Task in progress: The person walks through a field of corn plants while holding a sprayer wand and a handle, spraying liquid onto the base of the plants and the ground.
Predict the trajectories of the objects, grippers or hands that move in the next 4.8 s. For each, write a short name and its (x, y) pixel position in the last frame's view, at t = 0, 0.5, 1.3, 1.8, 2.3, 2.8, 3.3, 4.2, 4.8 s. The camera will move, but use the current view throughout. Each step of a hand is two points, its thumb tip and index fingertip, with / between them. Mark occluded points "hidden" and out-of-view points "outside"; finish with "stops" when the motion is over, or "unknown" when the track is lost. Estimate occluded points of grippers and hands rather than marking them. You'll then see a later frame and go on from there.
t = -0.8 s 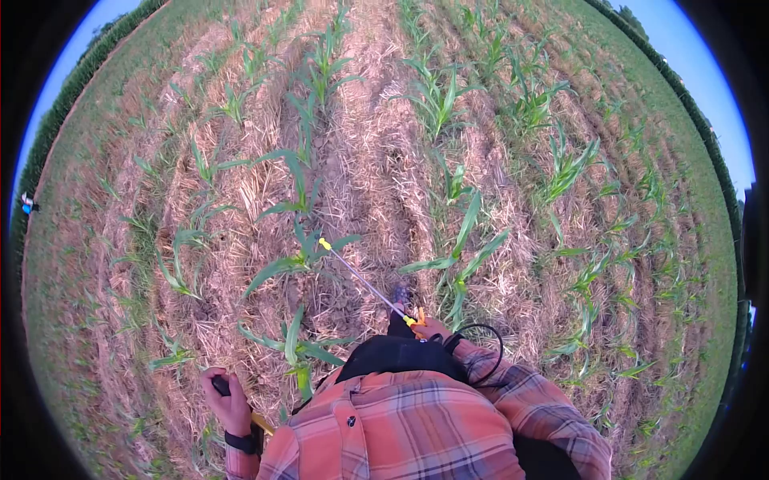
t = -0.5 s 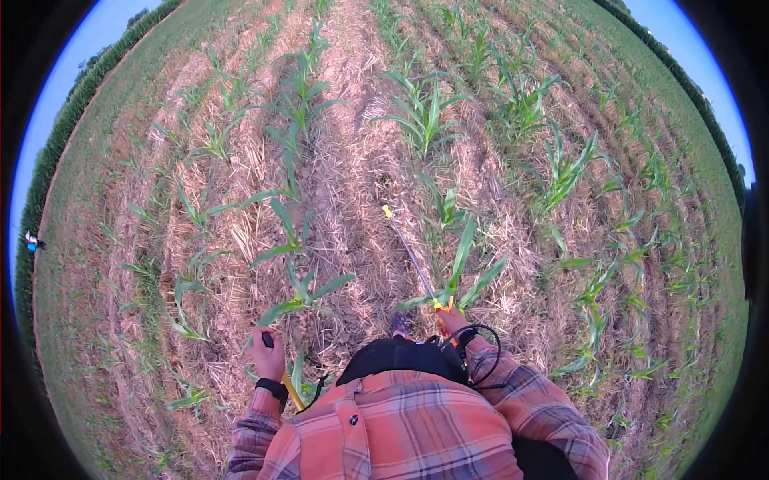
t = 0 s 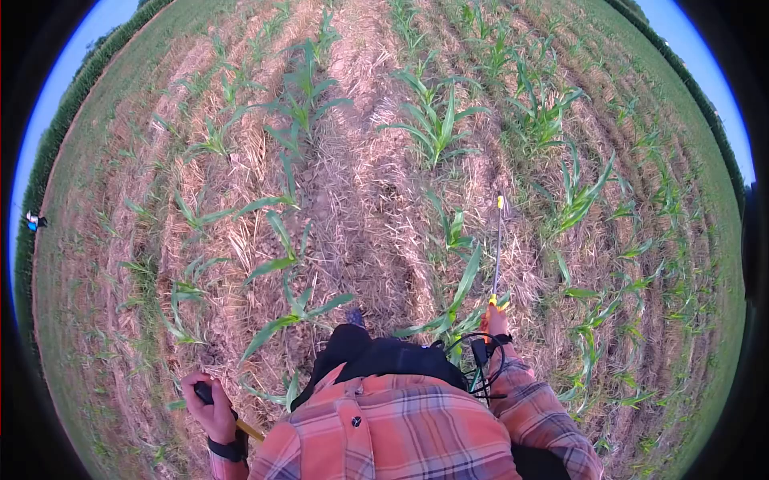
sprayer wand with yellow nozzle and orange grip: (496, 266) (387, 218) (368, 145) (439, 117) (365, 84) (318, 80) (387, 53) (378, 30) (342, 16)
yellow pump lever with black grip: (225, 412) (250, 293) (249, 186) (225, 130) (249, 95) (252, 64) (285, 34) (291, 9) outside
left hand: (216, 384)/(208, 380) (252, 265)/(249, 261) (251, 166)/(249, 161) (227, 120)/(224, 115) (255, 85)/(253, 83) (256, 58)/(254, 56) (288, 30)/(287, 27) (295, 7)/(294, 6) outside
right hand: (492, 304)/(489, 309) (410, 263)/(413, 270) (391, 178)/(394, 184) (440, 141)/(439, 148) (376, 105)/(378, 111) (343, 90)/(348, 97) (395, 67)/(396, 73) (382, 39)/(383, 42) (358, 18)/(360, 23)

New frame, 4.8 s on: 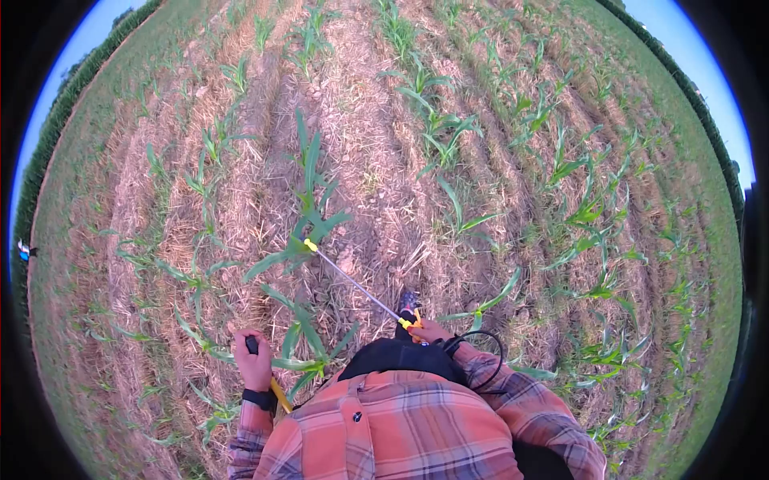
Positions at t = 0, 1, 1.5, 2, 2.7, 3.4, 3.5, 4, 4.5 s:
sprayer wand with yellow nozzle and orange grip: (363, 289) (472, 163) (372, 125) (368, 92) (428, 59) (343, 51) (342, 47) (390, 27) (401, 16)
yellow pump lever with black grip: (266, 370) (287, 171) (263, 129) (291, 68) (305, 43) (292, 30) (292, 31) (310, 9) outside
left hand: (263, 340)/(258, 337) (289, 150)/(285, 145) (268, 116)/(265, 113) (292, 61)/(290, 58) (305, 39)/(303, 35) (293, 27)/(291, 26) (292, 28)/(290, 27) (310, 7)/(309, 6) outside
right hand: (408, 328)/(410, 331) (476, 197)/(476, 204) (400, 151)/(403, 160) (397, 108)/(401, 115) (434, 73)/(434, 79) (371, 55)/(375, 60) (368, 50)/(371, 57) (399, 35)/(401, 38) (404, 22)/(405, 25)

